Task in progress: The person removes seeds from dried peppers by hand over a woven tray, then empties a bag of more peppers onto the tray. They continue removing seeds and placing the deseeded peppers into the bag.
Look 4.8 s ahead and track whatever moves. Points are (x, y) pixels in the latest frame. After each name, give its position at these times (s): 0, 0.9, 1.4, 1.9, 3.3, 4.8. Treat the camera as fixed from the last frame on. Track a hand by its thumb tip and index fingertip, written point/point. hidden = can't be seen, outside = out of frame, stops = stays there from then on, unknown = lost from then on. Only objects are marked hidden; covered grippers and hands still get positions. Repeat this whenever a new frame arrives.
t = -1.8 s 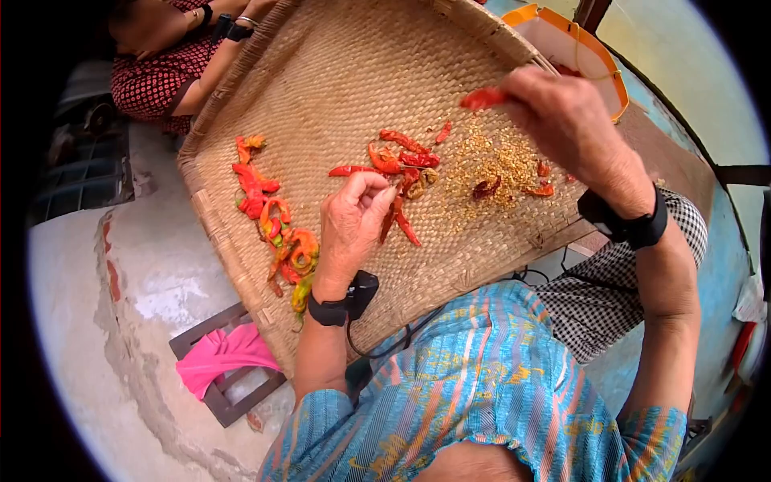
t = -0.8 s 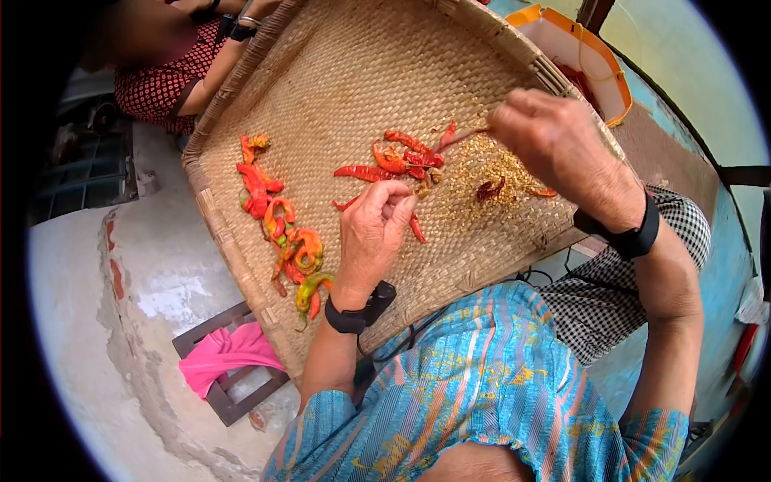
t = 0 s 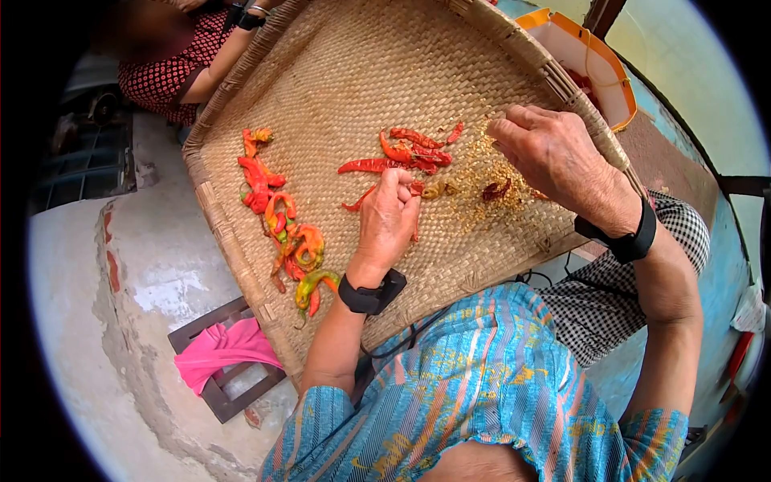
slim red dried pepper: (416, 234) (458, 175) hidden hidden hidden hidden
small yellowish dried pepper: (438, 189) hidden hidden (521, 75) hidden hidden
curved red dried pepper: (357, 202) (357, 202) (357, 202) (386, 185) hidden hidden
left hand: (413, 195)/(409, 186) (458, 187)/(449, 174) (433, 193)/(429, 185) (383, 185)/(374, 158) (437, 164)/(436, 150) (433, 133)/(429, 127)
right hand: (510, 139)/(508, 129) (478, 187)/(485, 178) (520, 93)/(505, 80) (539, 75)/(537, 63) (608, 15)/(586, 22) (509, 99)/(504, 90)

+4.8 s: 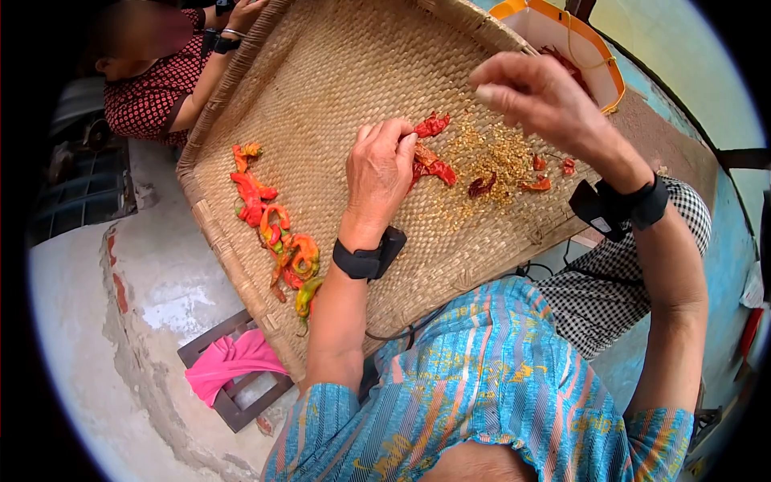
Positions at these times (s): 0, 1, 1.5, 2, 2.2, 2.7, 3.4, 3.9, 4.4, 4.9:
long red dried pepper: (356, 177) (356, 177) (356, 177) (356, 177) (356, 177) hidden hidden hidden (434, 171) (529, 49)
red dried pepper: hidden (421, 125) (456, 136) (555, 7) hidden hidden hidden hidden hidden hidden
small red dried pepper: (438, 127) (438, 127) (438, 127) (438, 127) (442, 122) (458, 133) hidden hidden hidden hidden
orange-red dried pepper: (424, 155) (424, 155) (424, 155) (424, 155) (424, 155) (424, 155) (424, 140) (512, 29) hidden hidden
left hand: (411, 134)/(407, 128) (412, 131)/(406, 125) (438, 145)/(430, 139) (437, 129)/(432, 125) (433, 126)/(428, 123) (435, 141)/(435, 131) (427, 145)/(423, 139) (411, 169)/(409, 154) (421, 152)/(419, 149) (424, 172)/(422, 155)
right hand: (478, 91)/(475, 82) outside (445, 144)/(448, 136) outside (537, 41)/(533, 30) (463, 133)/(467, 124) (467, 134)/(458, 106) (528, 31)/(523, 14) (459, 143)/(454, 119) (522, 22)/(504, 43)

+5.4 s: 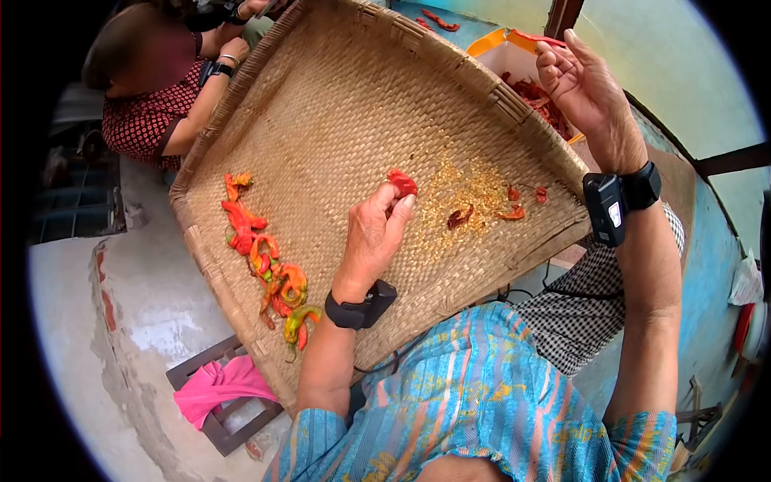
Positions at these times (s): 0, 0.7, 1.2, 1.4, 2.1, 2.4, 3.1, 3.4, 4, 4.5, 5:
orange paper bag: (524, 77) (524, 77) (524, 77) (524, 77) (524, 77) (524, 77) (526, 83) (563, 80) outside (391, 50) (391, 78)
wrinkled red dried pepper: (402, 183) (494, 92) hidden hidden hidden hidden hidden hidden hidden hidden hidden
dark maroon dried pepper: (460, 217) (456, 214) (455, 216) (452, 215) (517, 79) hidden hidden hidden hidden hidden hidden
small orange pepper piece: (511, 213) (511, 213) (511, 213) (518, 187) (541, 54) hidden hidden hidden hidden hidden hidden
left hand: (409, 197)/(405, 198) (460, 215)/(451, 197) (447, 219)/(447, 212) (446, 218)/(445, 213) (526, 82)/(520, 89) (528, 67)/(520, 57) (392, 196)/(396, 190) (396, 207)/(400, 201) (428, 218)/(433, 201) (329, 159)/(363, 118) (318, 184)/(343, 154)
right hand: (564, 28)/(540, 36) (505, 61)/(504, 74) (507, 190)/(512, 176) (510, 207)/(509, 203) (543, 57)/(547, 53) (588, 45)/(587, 37) (566, 137)/(577, 131) (603, 110)/(609, 107) (636, 83)/(614, 32) (484, 210)/(492, 160) (588, 34)/(557, 35)

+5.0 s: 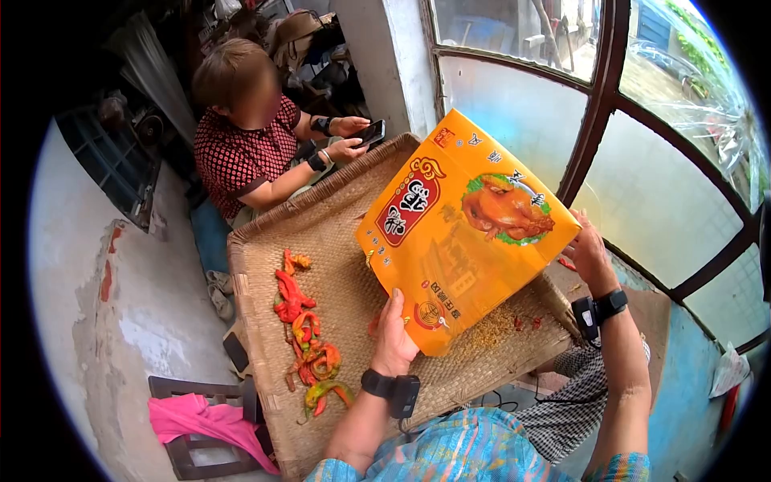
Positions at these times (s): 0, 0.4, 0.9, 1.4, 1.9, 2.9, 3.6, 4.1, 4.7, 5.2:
orange paper bag: (464, 229) (443, 226) (420, 226) (412, 219) (430, 232) (553, 229) (566, 224) (540, 263) (541, 249) (541, 249)
left hand: (397, 286)/(415, 271) (371, 289)/(377, 280) (357, 282)/(366, 272) (359, 279)/(367, 272) (336, 249)/(356, 233) (557, 173)/(559, 167) (528, 262)/(524, 248) (501, 327)/(507, 313) (456, 281)/(457, 251) (403, 294)/(391, 276)
right hand: (584, 209)/(565, 210) (543, 205)/(536, 184) (523, 164)/(516, 126) (555, 119)/(559, 47) (639, 41)/(605, 18) (590, 261)/(612, 211) (613, 254)/(603, 237) (574, 288)/(569, 277) (589, 246)/(586, 240) (555, 262)/(552, 257)

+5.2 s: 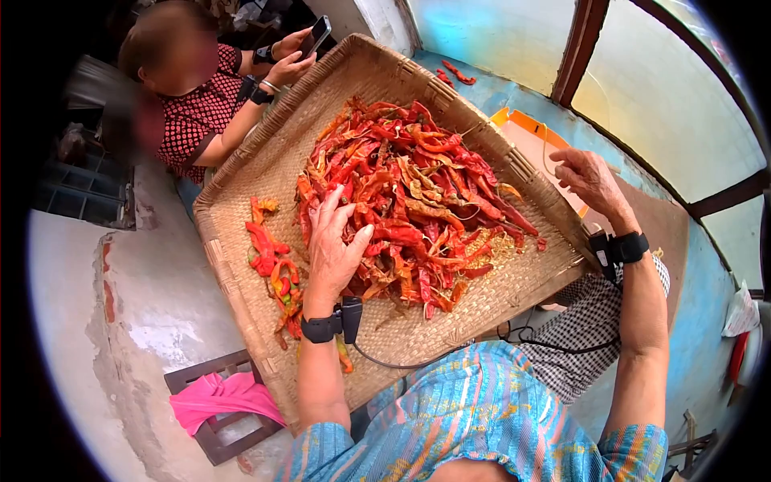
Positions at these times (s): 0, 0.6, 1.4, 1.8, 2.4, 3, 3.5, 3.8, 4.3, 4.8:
long orange dried pepper: hidden hidden (440, 187) (558, 120) hidden hidden hidden hidden hidden hidden
bright red dried pepper: hidden hidden hidden hidden hidden (481, 181) (548, 117) hidden hidden hidden
long red dried pepper: hidden hidden hidden hidden hidden hidden hidden (490, 210) (513, 163) hidden
left hand: (369, 225)/(353, 205) (381, 240)/(378, 226) (412, 205)/(409, 198) (417, 164)/(413, 155) (450, 167)/(448, 161) (474, 176)/(473, 166) (476, 218)/(482, 202) (473, 207)/(472, 199) (478, 208)/(474, 201) (388, 194)/(368, 181)
right hand: (560, 166)/(555, 159) (574, 157)/(571, 154) (467, 215)/(453, 192) (559, 117)/(550, 115) (535, 146)/(535, 142) (485, 200)/(483, 179) (552, 136)/(555, 125) (526, 170)/(518, 150) (530, 148)/(528, 156) (540, 144)/(536, 138)

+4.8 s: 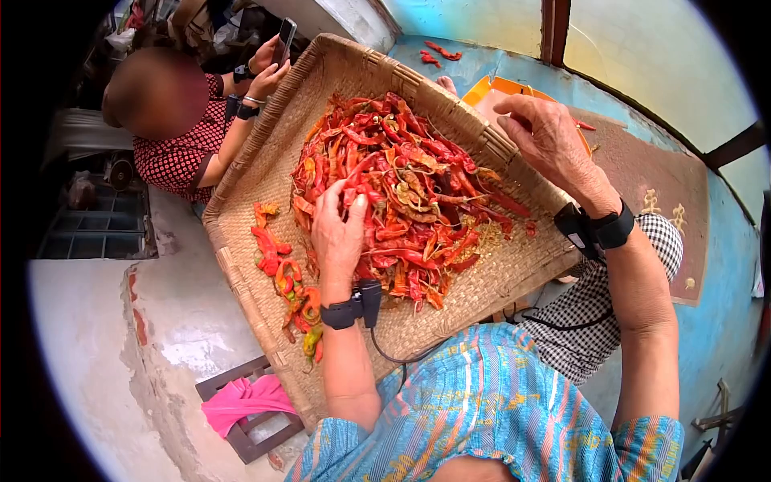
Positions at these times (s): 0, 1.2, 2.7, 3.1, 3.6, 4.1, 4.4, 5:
slim red dried pepper: hidden hidden hidden (443, 222) (501, 95) hidden hidden hidden
thin brownish dried pepper: hidden hidden hidden hidden hidden (444, 212) (510, 111) hidden
left hand: (361, 193)/(345, 182) (429, 182)/(425, 170) (438, 234)/(436, 223) (438, 227)/(435, 214) (389, 220)/(384, 210) (446, 220)/(435, 208) (400, 237)/(387, 223) (426, 225)/(424, 213)
right hand: (507, 115)/(503, 110) (492, 130)/(485, 117) (467, 225)/(468, 213) (460, 227)/(457, 213) (534, 109)/(534, 105) (447, 209)/(453, 209) (528, 100)/(531, 96) (456, 225)/(458, 211)

